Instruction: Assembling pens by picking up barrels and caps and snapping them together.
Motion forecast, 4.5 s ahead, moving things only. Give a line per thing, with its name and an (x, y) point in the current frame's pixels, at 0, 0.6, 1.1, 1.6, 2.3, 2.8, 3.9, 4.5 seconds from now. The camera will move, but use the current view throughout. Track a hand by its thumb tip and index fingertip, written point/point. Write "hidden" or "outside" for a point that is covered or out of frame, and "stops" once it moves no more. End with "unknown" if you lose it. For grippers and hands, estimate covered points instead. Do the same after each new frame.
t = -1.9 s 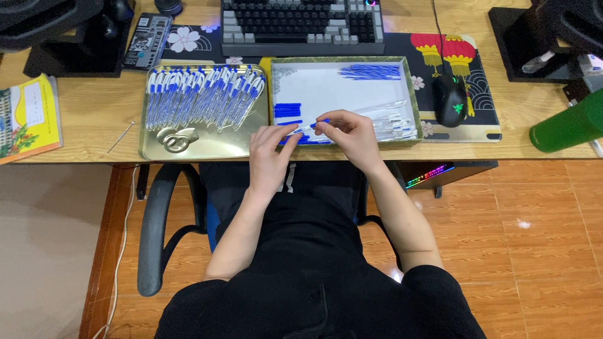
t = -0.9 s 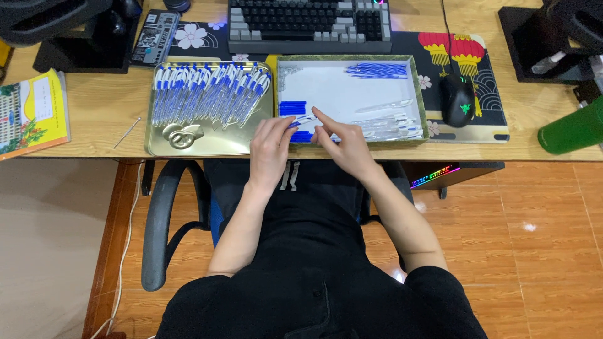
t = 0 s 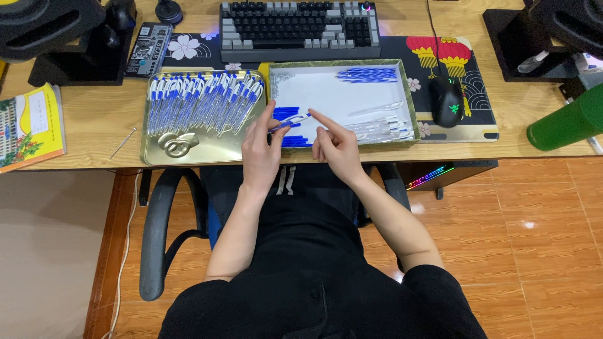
clear pen with white clip: (278, 128) (281, 129) (285, 132) (314, 126) (330, 122) (322, 124) (304, 132) (303, 128)
left hand: (285, 126)/(274, 104) (289, 130)/(284, 120) (296, 132)/(288, 114) (305, 139)/(305, 129) (300, 133)/(298, 124) (287, 129)/(289, 116) (278, 135)/(276, 127) (274, 136)/(275, 126)
right hand: (318, 132)/(307, 112) (331, 121)/(318, 112) (314, 131)/(310, 113) (315, 129)/(310, 121) (325, 124)/(321, 116) (323, 126)/(314, 116) (331, 136)/(328, 127) (344, 125)/(344, 118)

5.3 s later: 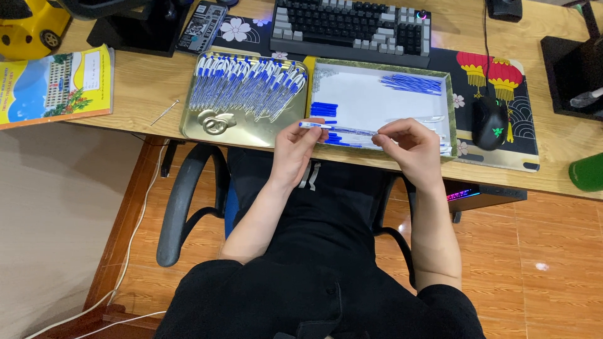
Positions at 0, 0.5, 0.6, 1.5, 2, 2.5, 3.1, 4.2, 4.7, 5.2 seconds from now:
clear pen with white clip: (340, 129) (332, 133) (330, 134) (336, 131) (316, 127) (237, 71) hidden hidden hidden hidden
clear pen barrel with white clip: hidden hidden hidden hidden hidden hidden hidden (296, 130) (302, 134) (314, 135)
left hand: (319, 130)/(322, 120) (316, 128)/(317, 122) (316, 128)/(317, 122) (321, 138)/(328, 128) (314, 126)/(316, 113) (242, 79)/(240, 62) (319, 116)/(327, 112) (299, 123)/(309, 124) (304, 126)/(314, 128) (321, 138)/(320, 130)
right hand: (376, 137)/(380, 131) (367, 147)/(370, 141) (367, 147)/(369, 141) (370, 141)/(374, 136) (345, 154)/(349, 145) (398, 119)/(396, 119) (408, 116)/(406, 112) (315, 94)/(317, 82) (316, 85)/(315, 82) (353, 87)/(355, 83)

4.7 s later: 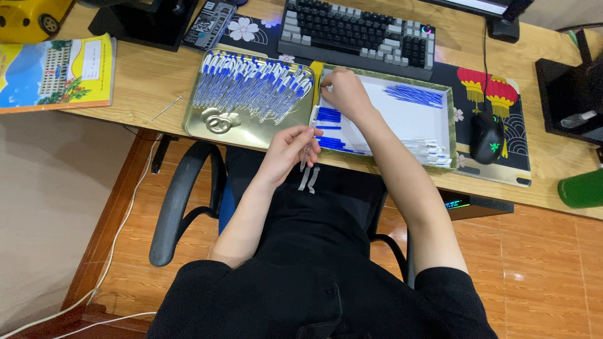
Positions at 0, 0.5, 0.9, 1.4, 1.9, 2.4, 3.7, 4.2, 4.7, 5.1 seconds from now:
clear pen barrel with white clip: (309, 137) (321, 139) (330, 140) (332, 145) (331, 145) (334, 142) (325, 138) (317, 138) stops
blue ink refill: hidden hidden hidden hidden hidden hidden (418, 92) (446, 100) (438, 99) (416, 112)
left hand: (312, 130)/(321, 132) (328, 143)/(327, 135) (337, 144)/(336, 134) (338, 148)/(336, 142) (338, 149)/(336, 144) (337, 146)/(339, 136) (328, 141)/(332, 128) (323, 142)/(327, 128) (322, 141)/(326, 129) (327, 141)/(330, 131)
right hand: (322, 90)/(322, 87) (363, 95)/(365, 91) (381, 117)/(384, 112) (372, 134)/(374, 127) (358, 139)/(359, 133) (365, 132)/(361, 123) (420, 93)/(421, 91) (448, 100)/(445, 89) (421, 106)/(422, 98) (413, 111)/(410, 107)

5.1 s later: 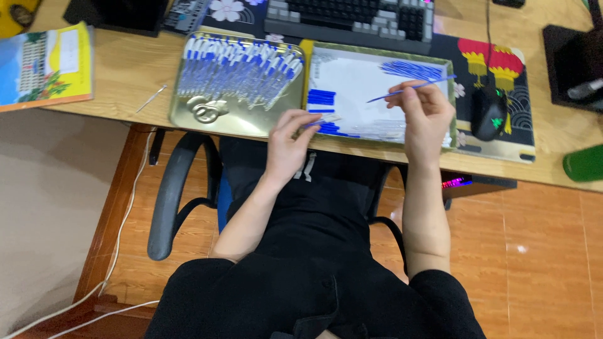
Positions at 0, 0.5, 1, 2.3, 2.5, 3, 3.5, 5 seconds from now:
clear pen barrel with white clip: (311, 125) (322, 122) (317, 122) (303, 114) (305, 113) (313, 123) (312, 124) (310, 128)
blue ink refill: (411, 89) (383, 99) (347, 112) hidden hidden hidden hidden hidden
blue pen cap plunger: hidden hidden hidden (337, 110) (341, 103) (367, 104) (372, 99) (350, 120)
left hand: (318, 126)/(320, 115) (322, 126)/(325, 114) (319, 126)/(319, 113) (308, 119)/(308, 107) (309, 120)/(307, 107) (320, 125)/(316, 118) (321, 125)/(322, 116) (317, 127)/(324, 120)
right hand: (407, 89)/(405, 85) (382, 99)/(379, 94) (350, 113)/(347, 107) (341, 113)/(336, 106) (344, 110)/(337, 101) (366, 104)/(360, 101) (373, 100)/(368, 95) (350, 124)/(342, 119)

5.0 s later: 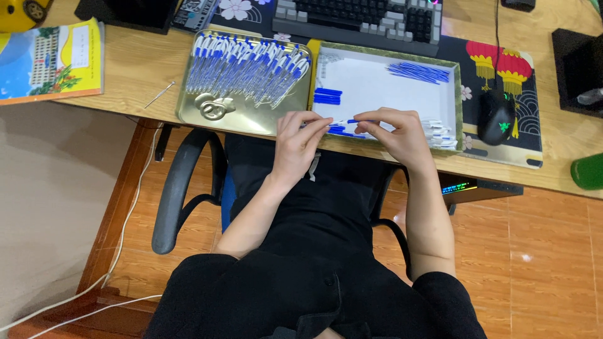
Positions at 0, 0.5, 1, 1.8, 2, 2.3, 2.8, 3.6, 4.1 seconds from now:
clear pen barrel with white clip: (318, 127) (315, 117) (323, 115) (338, 112) stops
blue pen cap plunger: (359, 121) (347, 109) (349, 107) hidden hidden hidden hidden hidden hidden
left hand: (326, 126)/(333, 120) (318, 119)/(322, 111) (320, 118)/(320, 104) (344, 113)/(347, 104) (345, 113)/(346, 105) (343, 111)/(340, 88) (345, 115)/(340, 87) (347, 115)/(346, 107) (347, 114)/(345, 100)
right hand: (359, 124)/(351, 119) (361, 121)/(356, 96) (360, 132)/(354, 103) (385, 143)/(375, 150) (379, 150)/(374, 132) (378, 154)/(376, 106) (374, 154)/(374, 106) (371, 158)/(377, 113) (367, 164)/(367, 111)

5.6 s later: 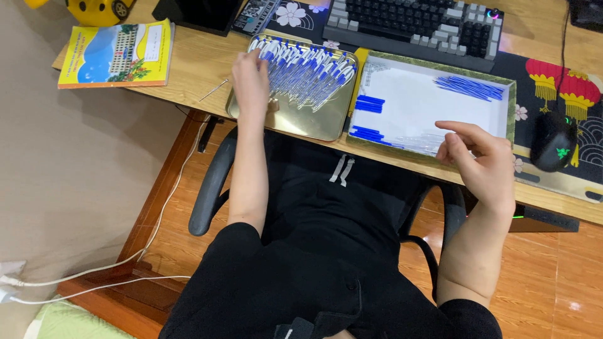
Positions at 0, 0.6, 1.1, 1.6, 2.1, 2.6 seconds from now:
clear pen barrel with white clip: hidden hidden (457, 142) (393, 103) (295, 71) (295, 114)
left hand: (266, 64)/(261, 52) (308, 77)/(310, 69) (314, 84)/(320, 79) (376, 132)/(382, 115) (297, 101)/(295, 89) (306, 106)/(303, 96)
right hand: (450, 135)/(437, 128) (453, 135)/(449, 130) (455, 140)/(452, 137) (389, 109)/(394, 101) (368, 80)/(365, 89) (363, 89)/(366, 92)

